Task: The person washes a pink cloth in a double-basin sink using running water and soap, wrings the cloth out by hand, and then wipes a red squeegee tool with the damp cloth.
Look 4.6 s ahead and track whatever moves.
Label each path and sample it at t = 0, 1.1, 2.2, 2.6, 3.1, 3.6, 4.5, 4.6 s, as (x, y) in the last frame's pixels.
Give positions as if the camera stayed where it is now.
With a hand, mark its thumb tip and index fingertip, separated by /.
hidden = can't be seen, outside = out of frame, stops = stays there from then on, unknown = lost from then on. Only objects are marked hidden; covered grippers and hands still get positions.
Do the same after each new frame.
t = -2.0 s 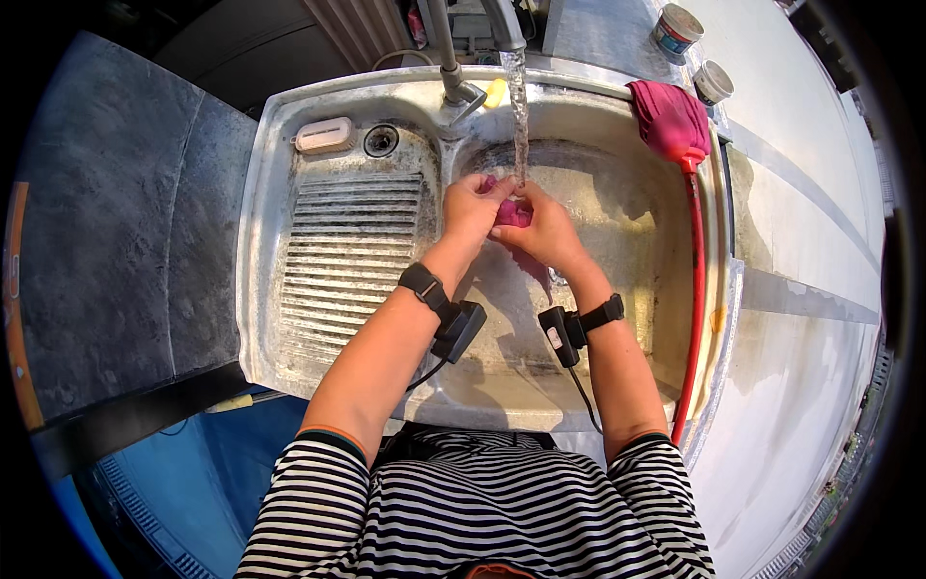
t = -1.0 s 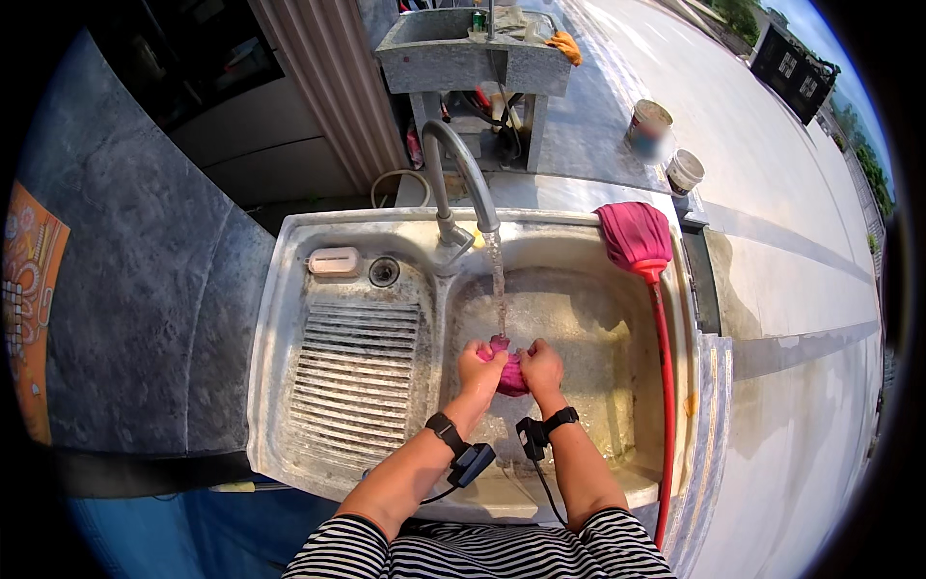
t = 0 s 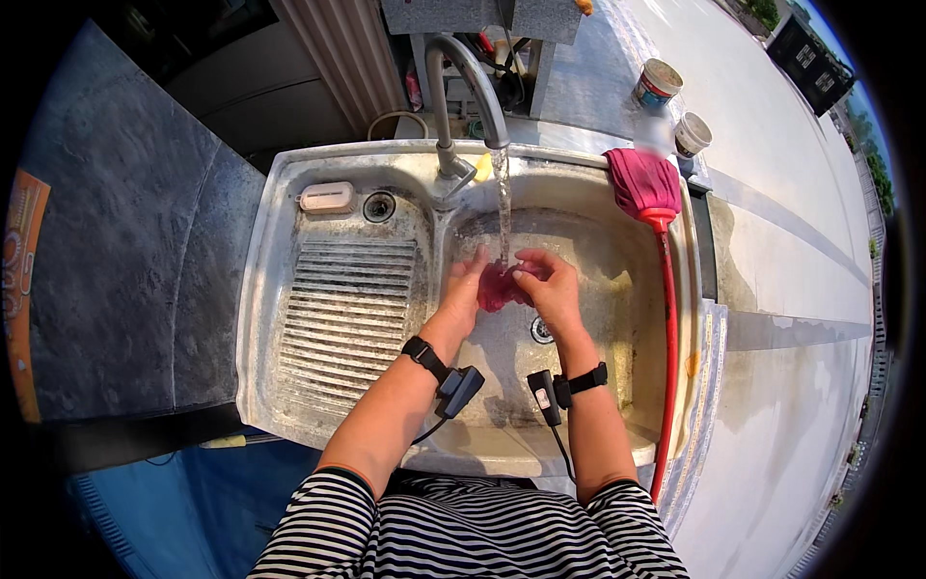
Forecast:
pink cloth: (502, 285) (505, 297) (501, 297) (493, 299) (485, 296) (487, 292) (507, 285) (511, 284)
left hand: (483, 261)/(489, 262) (487, 248)/(487, 256) (483, 274)/(483, 280) (493, 267)/(500, 273) (475, 267)/(478, 269) (477, 267)/(495, 283) (509, 289)/(488, 276) (510, 295)/(490, 284)
right hand: (513, 279)/(513, 263) (494, 283)/(503, 272) (518, 262)/(527, 267) (512, 282)/(513, 275) (509, 276)/(509, 280) (466, 282)/(478, 289) (518, 284)/(521, 274) (521, 281)/(524, 272)

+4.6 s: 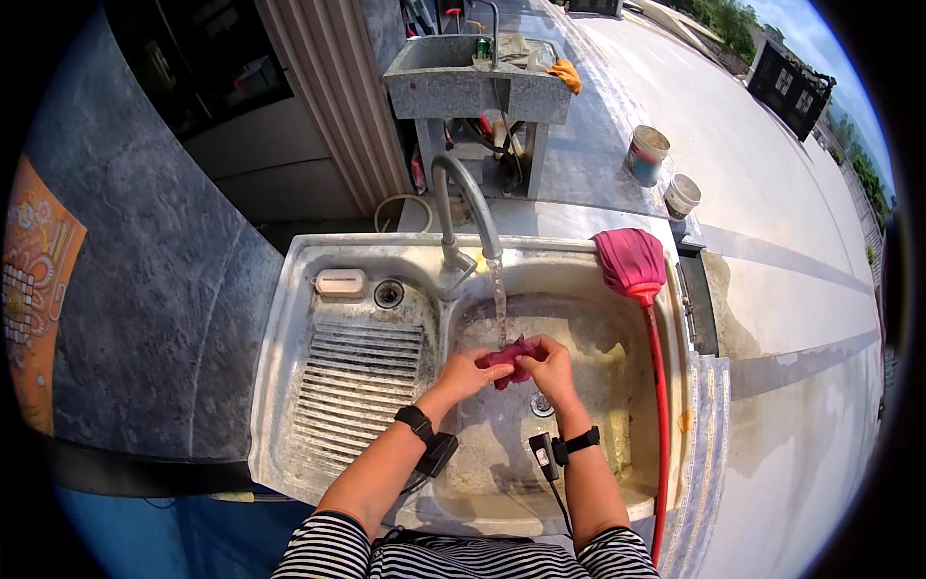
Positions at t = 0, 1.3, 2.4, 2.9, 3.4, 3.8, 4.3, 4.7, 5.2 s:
pink cloth: (509, 362) (497, 406) (464, 362) (482, 371) (479, 359) (493, 372) (497, 376) (469, 361) (505, 383)
left hand: (509, 372)/(491, 363) (484, 355)/(484, 378) (442, 324)/(460, 331) (442, 354)/(467, 361) (447, 335)/(451, 346) (485, 348)/(491, 348) (481, 342)/(471, 338) (460, 343)/(483, 351) (496, 347)/(505, 359)
right hand: (519, 359)/(521, 351) (508, 353)/(514, 368) (494, 355)/(487, 355) (434, 372)/(450, 377) (507, 327)/(512, 338) (508, 366)/(515, 349) (501, 353)/(508, 356) (454, 364)/(471, 371) (520, 352)/(524, 363)

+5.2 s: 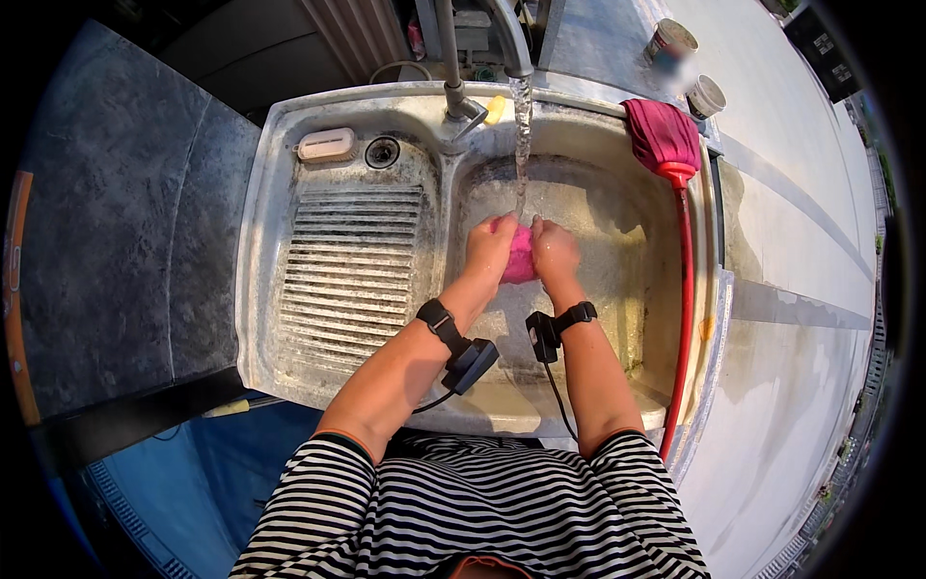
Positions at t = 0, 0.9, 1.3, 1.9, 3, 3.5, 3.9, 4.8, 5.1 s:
pink cloth: (518, 255) (518, 234) (504, 238) (489, 252) (523, 213) (517, 276) (491, 299) (505, 389) (504, 429)
left hand: (509, 211)/(520, 226) (497, 246)/(498, 227) (500, 197)/(495, 186) (492, 238)/(500, 244) (478, 210)/(493, 233) (542, 242)/(545, 228) (519, 241)/(504, 273) (542, 273)/(591, 271) (596, 352)/(626, 358)
right hand: (535, 220)/(539, 234) (545, 209)/(544, 199) (514, 216)/(521, 207) (482, 245)/(497, 252) (522, 227)/(538, 201) (544, 279)/(509, 257) (455, 312)/(468, 313) (554, 391)/(477, 379) (523, 460)/(489, 454)

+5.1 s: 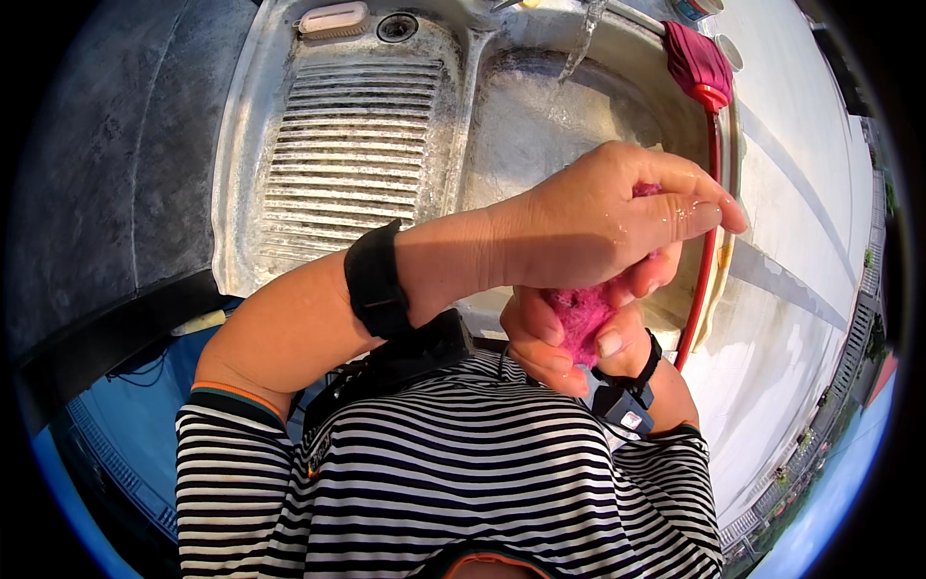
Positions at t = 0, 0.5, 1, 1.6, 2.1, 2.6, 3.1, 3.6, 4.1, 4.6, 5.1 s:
pink cloth: (586, 307) (531, 224) (500, 208) (557, 177) (591, 200) (562, 189) (636, 260) (562, 231) (592, 276) (786, 295) (704, 300)
left hand: (703, 208)/(718, 231) (561, 145)/(561, 168) (492, 142)/(506, 158) (552, 146)/(552, 149) (583, 217)/(582, 181) (618, 184)/(620, 167) (625, 304)/(671, 299) (617, 209)/(618, 192) (615, 181)/(603, 165) (596, 116)/(594, 108) (481, 24)/outside
right hand: (618, 346)/(561, 343) (500, 224)/(508, 225) (484, 218)/(498, 217) (575, 194)/(580, 184) (614, 208)/(624, 191) (609, 260)/(618, 250) (676, 273)/(665, 247) (581, 299)/(584, 257) (672, 279)/(665, 259) (803, 317)/(808, 302) (707, 314)/(711, 307)

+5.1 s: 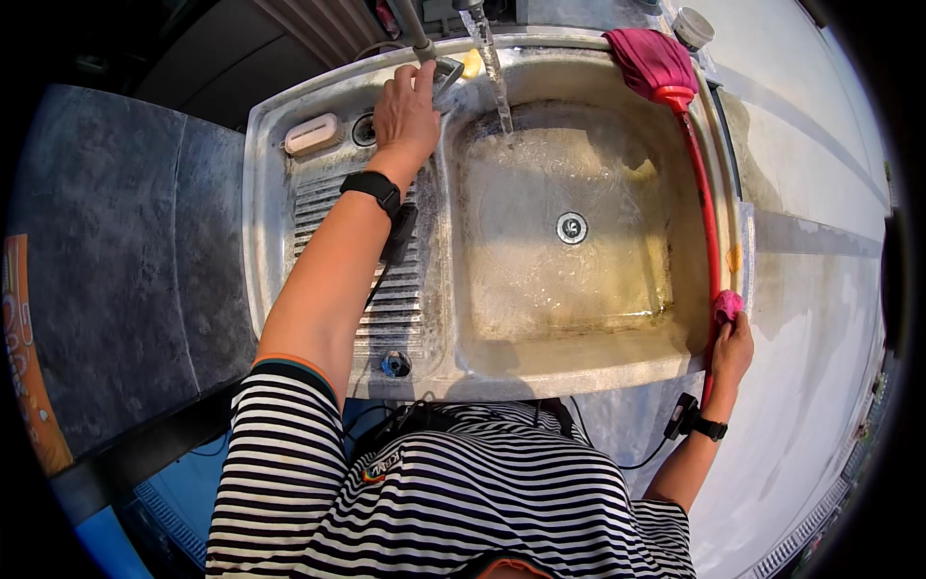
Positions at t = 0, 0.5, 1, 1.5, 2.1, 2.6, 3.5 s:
pink cloth: (728, 307) (728, 310) (731, 324) (654, 322) (538, 443) (631, 421) (703, 298)
metal faucet lever: (447, 78) (455, 67) (454, 60) hidden hidden (444, 76) (444, 76)
left hand: (435, 109)/(430, 69) (439, 72)/(455, 57) (441, 66)/(434, 26) (642, 345)/(645, 295) (491, 510)/(495, 504) (571, 481)/(577, 473) (666, 373)/(673, 358)
right hand: (730, 322)/(734, 313) (730, 321)/(735, 309) (746, 309)/(749, 304) (651, 322)/(657, 313) (587, 484)/(586, 475) (710, 468)/(709, 464) (736, 345)/(732, 335)

